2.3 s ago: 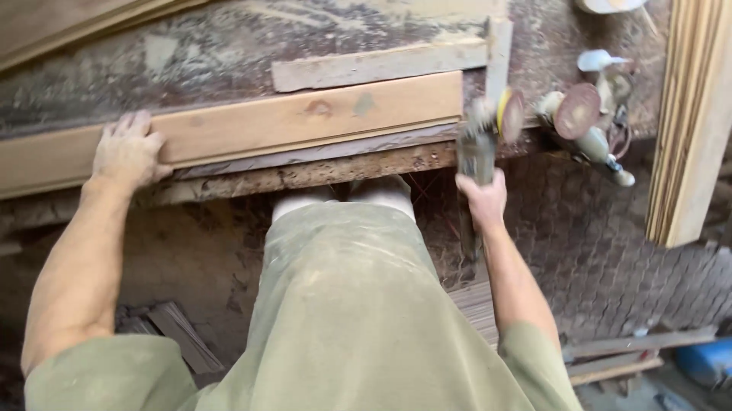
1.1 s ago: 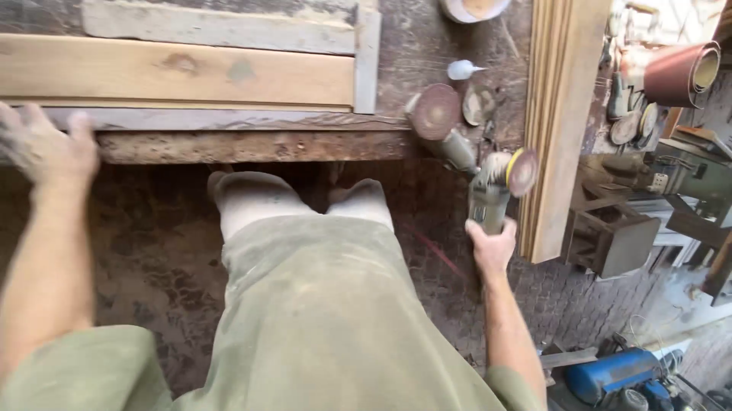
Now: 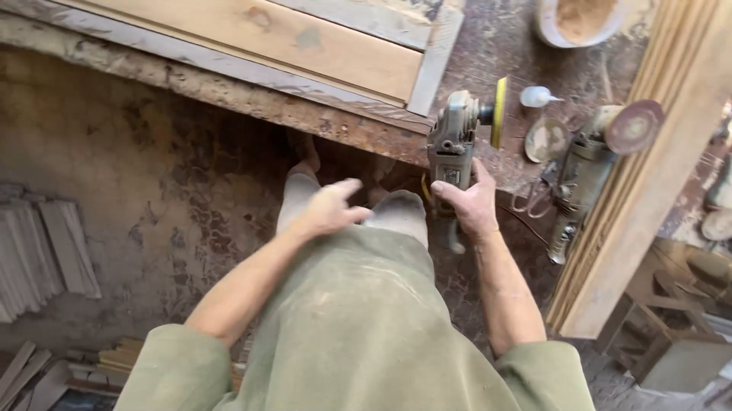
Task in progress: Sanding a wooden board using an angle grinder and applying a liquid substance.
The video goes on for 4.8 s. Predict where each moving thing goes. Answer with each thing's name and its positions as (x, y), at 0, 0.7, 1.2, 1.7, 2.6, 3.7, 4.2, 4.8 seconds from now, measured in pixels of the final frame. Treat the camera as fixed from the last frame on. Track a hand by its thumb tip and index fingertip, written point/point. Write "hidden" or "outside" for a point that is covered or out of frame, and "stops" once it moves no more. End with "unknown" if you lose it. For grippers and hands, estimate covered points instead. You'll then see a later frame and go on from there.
angle grinder with yellow cord: (454, 158) (302, 116) (105, 34) (115, 30) (210, 42) (234, 43) (125, 4) outside
left hand: (364, 214)/(356, 186) (291, 199)/(287, 181) (144, 121)/(163, 146) (145, 117)/(169, 145) (217, 126)/(230, 145) (223, 123)/(232, 142) (128, 83)/(153, 104) outside/(9, 93)
right hand: (431, 186)/(453, 159) (293, 132)/(306, 124) (118, 74)/(141, 64) (115, 72)/(144, 62) (195, 79)/(217, 69) (226, 86)/(252, 86) (144, 47)/(163, 44) outside/(15, 19)

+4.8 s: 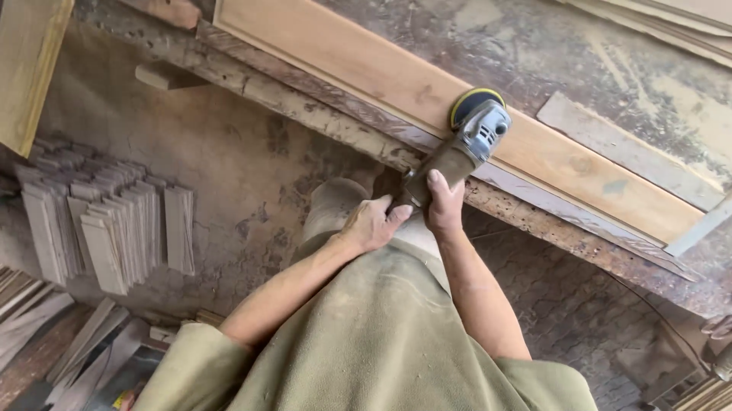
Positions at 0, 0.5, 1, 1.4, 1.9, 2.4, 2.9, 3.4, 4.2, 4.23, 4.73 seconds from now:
angle grinder with yellow cord: (455, 158) (426, 141) (356, 130) (309, 117) (439, 159) (263, 112) (468, 209) (726, 320) outside stops
left hand: (407, 208)/(390, 217) (385, 198)/(369, 210) (337, 193)/(333, 207) (304, 186)/(309, 205) (391, 202)/(377, 211) (269, 176)/(281, 200) (430, 263)/(404, 250) (631, 358)/(621, 341) (433, 266)/(408, 251) (425, 267)/(399, 253) (444, 327)/(429, 315)
right hand: (424, 173)/(431, 164) (388, 163)/(401, 147) (330, 153)/(347, 133) (285, 142)/(307, 123) (413, 167)/(422, 153) (246, 140)/(265, 122) (436, 220)/(444, 203) (681, 341)/(708, 311) outside outside (722, 334)/outside

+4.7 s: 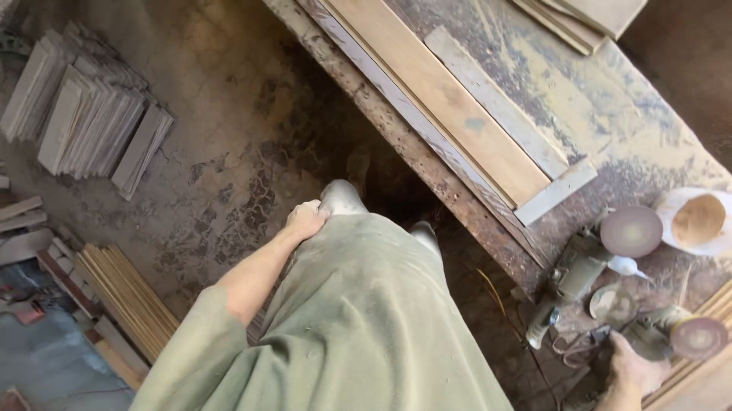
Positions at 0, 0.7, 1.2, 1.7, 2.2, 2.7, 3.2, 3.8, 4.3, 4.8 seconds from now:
angle grinder with red cord: (652, 340) (441, 326) (367, 225) (310, 131) (383, 117) (430, 101) (466, 127) (477, 146) (466, 147) (432, 121)
left hand: (325, 211)/(318, 208) (310, 183)/(309, 174) (310, 191)/(319, 180) (274, 192)/(280, 177) (336, 174)/(332, 166) (375, 163)/(374, 150) (413, 156)/(399, 160) (422, 169)/(409, 176) (416, 172)/(404, 178) (385, 154)/(370, 163)
right hand: (614, 331)/(653, 354) (415, 321)/(421, 325) (346, 226)/(380, 215) (262, 141)/(292, 117) (362, 110)/(377, 108) (417, 97)/(425, 96) (451, 115)/(459, 118) (459, 134)/(470, 138) (444, 142)/(454, 145) (405, 116)/(414, 117)

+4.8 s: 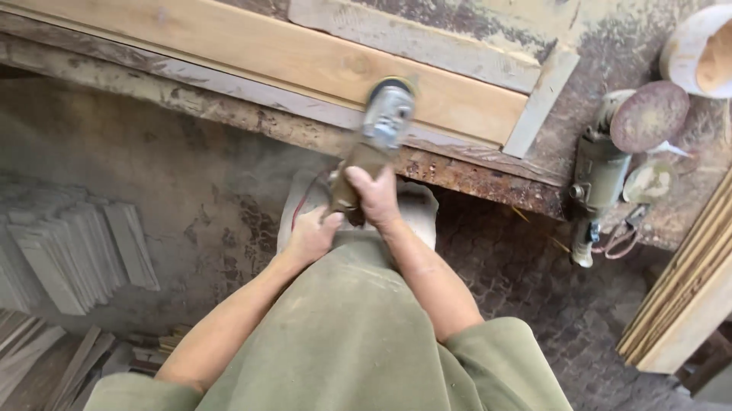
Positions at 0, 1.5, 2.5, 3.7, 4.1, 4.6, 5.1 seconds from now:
angle grinder with red cord: (373, 151) (458, 149) outside (118, 62) (401, 95) (401, 111) (58, 75)
left hand: (344, 218)/(335, 228) (397, 196)/(386, 196) outside (109, 146)/(122, 176) (344, 156)/(333, 169) (320, 162)/(326, 163) (47, 147)/(76, 170)
right hand: (338, 171)/(350, 157) (436, 147)/(432, 134) outside (73, 85)/(101, 73) (386, 99)/(386, 92) (412, 118)/(402, 99) (42, 103)/(67, 76)

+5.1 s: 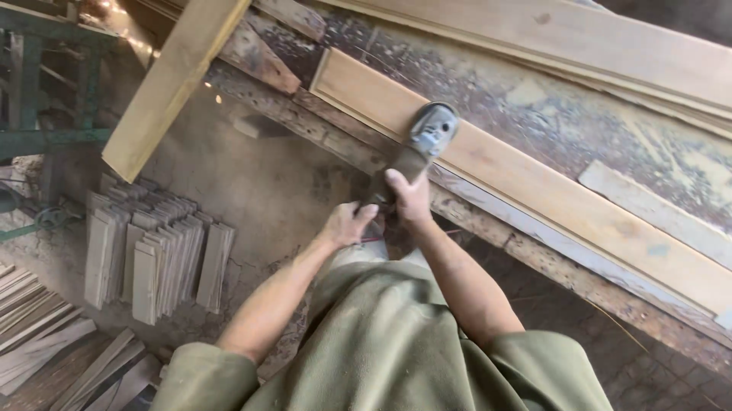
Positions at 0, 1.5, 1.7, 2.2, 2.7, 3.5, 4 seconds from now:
angle grinder with red cord: (409, 162) (720, 321) (628, 272) (397, 178) (367, 154) (384, 156) (402, 180)
left hand: (380, 211)/(367, 226) (687, 342)/(631, 324) (594, 300)/(549, 290) (371, 229)/(363, 242) (352, 212)/(354, 245) (365, 219)/(355, 234) (383, 238)/(369, 260)
right hand: (390, 178)/(403, 160) (693, 311)/(677, 294) (609, 274)/(597, 256) (377, 192)/(386, 174) (347, 174)/(353, 166) (364, 179)/(367, 170) (388, 201)/(398, 187)

